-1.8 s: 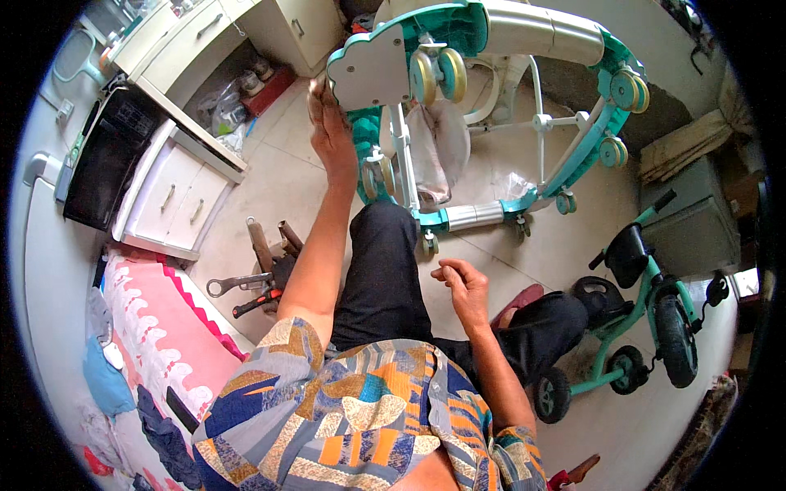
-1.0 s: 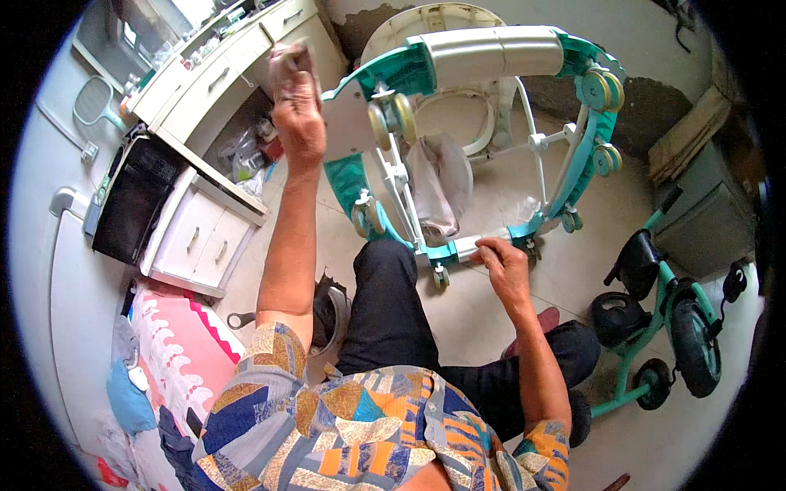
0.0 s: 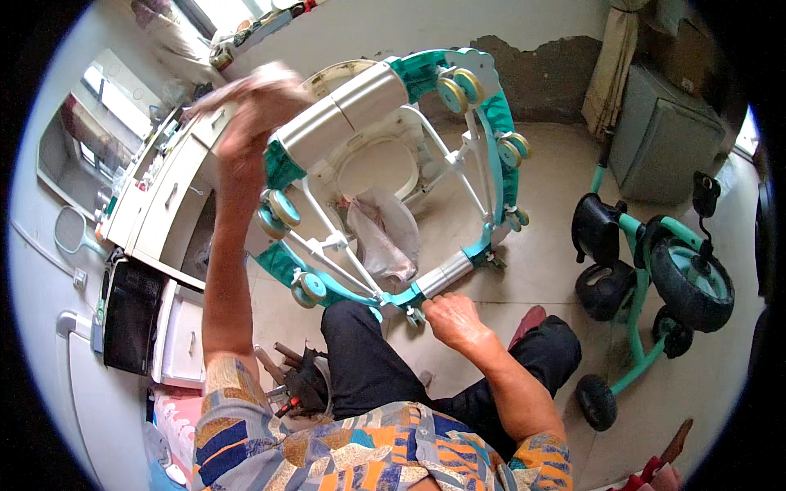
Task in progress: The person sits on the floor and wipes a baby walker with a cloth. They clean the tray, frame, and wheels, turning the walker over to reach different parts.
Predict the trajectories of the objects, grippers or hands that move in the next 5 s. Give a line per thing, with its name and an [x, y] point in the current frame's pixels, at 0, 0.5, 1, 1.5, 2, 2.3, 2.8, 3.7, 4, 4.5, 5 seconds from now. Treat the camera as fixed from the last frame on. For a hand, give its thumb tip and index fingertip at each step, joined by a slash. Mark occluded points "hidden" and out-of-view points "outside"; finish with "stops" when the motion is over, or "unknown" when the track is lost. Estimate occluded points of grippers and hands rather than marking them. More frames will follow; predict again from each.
teal and white baby walker: [391, 178] [400, 171] [390, 172] [401, 177] [383, 180] [376, 182] [369, 178] [369, 188] [370, 190] [325, 201] [323, 198]
pinkish patterned cloth: [255, 93] [383, 82] [331, 112] [357, 106] [300, 140] [297, 123] [476, 202] [360, 186] [355, 193] [390, 223] [418, 247]
left hand: [257, 133]/[262, 107] [382, 116]/[370, 58] [336, 139]/[317, 86] [355, 129]/[349, 78] [312, 155]/[310, 107] [305, 141]/[307, 116] [467, 203]/[484, 174] [376, 199]/[361, 166] [374, 204]/[348, 180] [402, 260]/[361, 210] [371, 215]/[317, 180]
right hand: [431, 314]/[432, 316] [448, 296]/[449, 299] [493, 170]/[502, 155] [490, 132]/[501, 124] [447, 216]/[472, 204] [448, 226]/[469, 221] [450, 225]/[469, 205] [465, 249]/[477, 234] [468, 257]/[478, 237] [372, 227]/[379, 210] [418, 227]/[439, 197]

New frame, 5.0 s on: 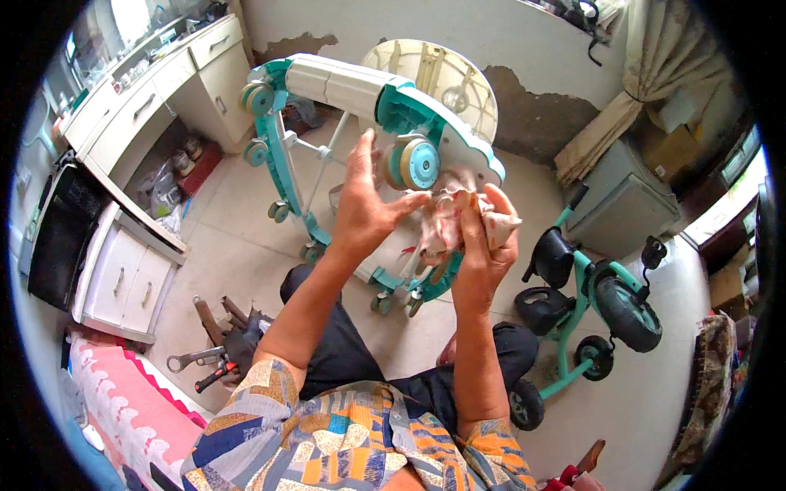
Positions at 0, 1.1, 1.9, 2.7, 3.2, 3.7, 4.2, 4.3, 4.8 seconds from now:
teal and white baby walker: [375, 153] [369, 142] [400, 142] [408, 143] [394, 143] [381, 146] [376, 153] stops
pinkish patterned cloth: [457, 225] [387, 200] [397, 285] [400, 284] [440, 225] [419, 235] [410, 238] [418, 218] [409, 210]
left hand: [416, 184]/[374, 134] [363, 189]/[376, 151] [409, 123]/[410, 113] [397, 121]/[402, 118] [365, 142]/[392, 139] [358, 167]/[380, 168] [377, 204]/[384, 208] [393, 201]/[400, 205] [386, 205]/[393, 210]
right hand: [468, 207]/[485, 189] [388, 207]/[386, 182] [403, 289]/[403, 262] [401, 284]/[407, 262] [455, 215]/[462, 200] [426, 230]/[440, 208] [423, 244]/[424, 224] [432, 222]/[440, 202] [390, 258]/[385, 235]

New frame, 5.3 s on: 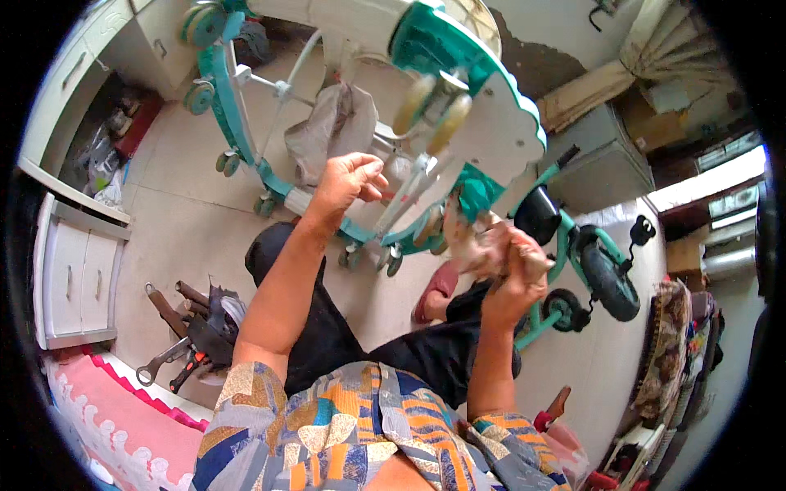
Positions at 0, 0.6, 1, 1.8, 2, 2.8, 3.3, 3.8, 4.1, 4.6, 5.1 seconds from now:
teal and white baby walker: [368, 110] [388, 132] [391, 133] [378, 134] [378, 134] [378, 134] [378, 132] [372, 128] stops
pinkish patterned cloth: [491, 248] [447, 229] [475, 247] [370, 236] [404, 302] [428, 279] [446, 233] [408, 243] [399, 299] [502, 190] [463, 200]
left hand: [379, 163]/[384, 166] [421, 194]/[426, 209] [426, 196]/[430, 210] [398, 184]/[406, 194] [396, 184]/[402, 191] [401, 186]/[400, 192] [416, 234]/[411, 221] [385, 189]/[381, 194] [389, 197]/[386, 198] [412, 194]/[413, 171] [415, 187]/[424, 169]
right hand: [518, 246]/[516, 239] [446, 248]/[450, 232] [464, 258]/[475, 244] [399, 269]/[396, 259] [398, 316]/[403, 301] [453, 275]/[457, 271] [439, 220]/[432, 211] [429, 229]/[428, 216] [418, 285]/[415, 264] [517, 200]/[527, 180] [462, 207]/[484, 189]

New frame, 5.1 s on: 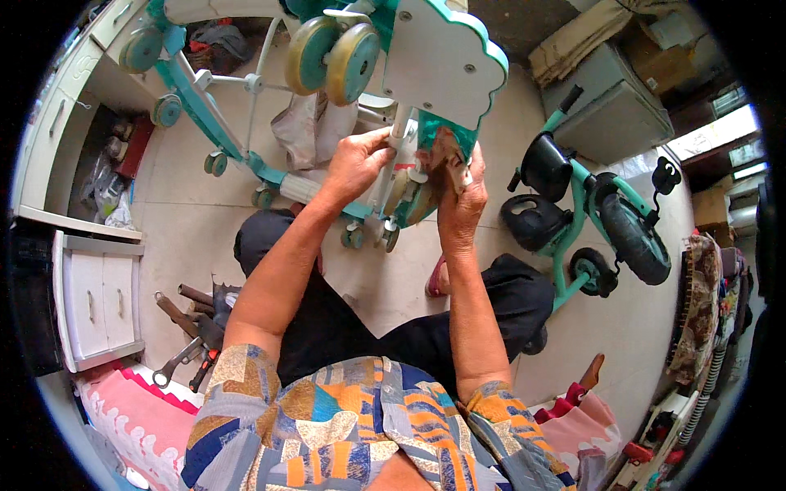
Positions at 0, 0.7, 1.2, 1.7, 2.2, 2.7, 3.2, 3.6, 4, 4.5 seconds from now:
teal and white baby walker: [334, 98] [336, 99] [336, 106] [338, 106] [337, 99] [336, 98] [336, 99] [338, 99] [338, 97] [347, 88]
pinkish patterned cloth: [447, 157] [453, 166] [448, 149] [442, 209] [424, 225] [453, 166] [424, 224] [434, 186] [400, 234] [407, 226]
left hand: [392, 152]/[400, 131] [391, 150]/[398, 128] [394, 151]/[394, 145] [391, 153]/[391, 147] [392, 152]/[393, 143] [392, 151]/[389, 146] [392, 152]/[390, 148] [391, 152]/[391, 146] [402, 225]/[397, 217] [409, 219]/[410, 209]
right hand: [447, 166]/[469, 142] [452, 164]/[470, 137] [445, 153]/[473, 128] [425, 192]/[451, 176] [421, 225]/[431, 205] [441, 171]/[470, 146] [426, 230]/[432, 221] [418, 189]/[431, 170] [394, 243]/[403, 227] [417, 248]/[428, 237]

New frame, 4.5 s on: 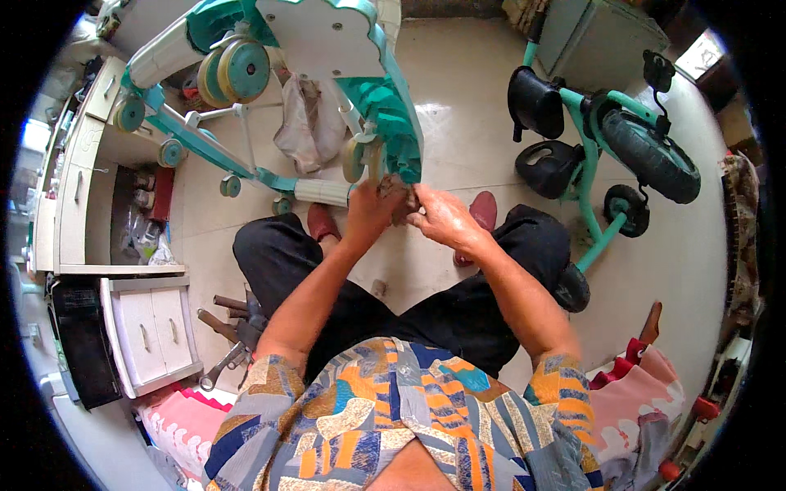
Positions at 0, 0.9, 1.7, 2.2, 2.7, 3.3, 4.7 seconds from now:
pinkish patterned cloth: [398, 196] [388, 157] [384, 217] [416, 186] [317, 171] [332, 107] [343, 134]
left hand: [397, 189]/[397, 180] [384, 162]/[381, 161] [395, 242]/[405, 231] [354, 210]/[362, 199] [299, 196]/[301, 179] [343, 108]/[346, 104] [365, 143]/[363, 133]
right hand: [412, 215]/[421, 202] [416, 240]/[415, 236] [415, 230]/[413, 212] [425, 201]/[439, 195] [398, 247]/[399, 227] [408, 245]/[408, 242] [404, 252]/[405, 250]

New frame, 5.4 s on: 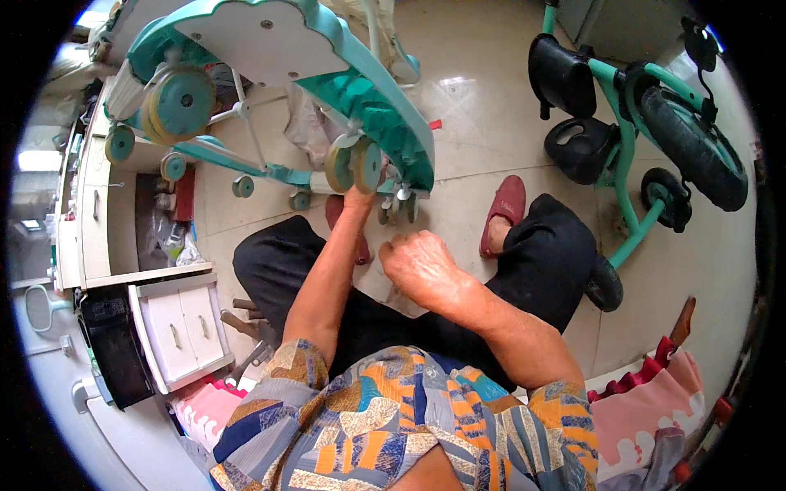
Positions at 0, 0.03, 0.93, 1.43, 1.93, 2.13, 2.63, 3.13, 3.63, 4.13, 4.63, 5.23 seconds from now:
pinkish patterned cloth: hidden hidden [389, 171] [385, 177] [390, 169] [390, 176] [394, 173] [387, 158] [392, 168] [390, 190] [388, 218] [396, 210]
left hand: [386, 166]/[383, 154] [385, 165]/[382, 151] [391, 166]/[383, 161] [390, 176]/[379, 167] [396, 168]/[398, 163] [396, 176]/[398, 174] [394, 172]/[397, 170] [389, 159]/[384, 151] [401, 170]/[398, 168] [382, 209]/[382, 192] [389, 226]/[389, 211] [374, 227]/[362, 219]
right hand: [402, 266]/[401, 261] [403, 267]/[402, 261] [401, 276]/[401, 269] [399, 273]/[399, 266] [400, 281]/[399, 272] [395, 281]/[395, 273] [398, 283]/[398, 273] [396, 286]/[396, 277] [396, 286]/[397, 278] [400, 284]/[401, 280] [403, 260]/[402, 257] [414, 247]/[411, 232]

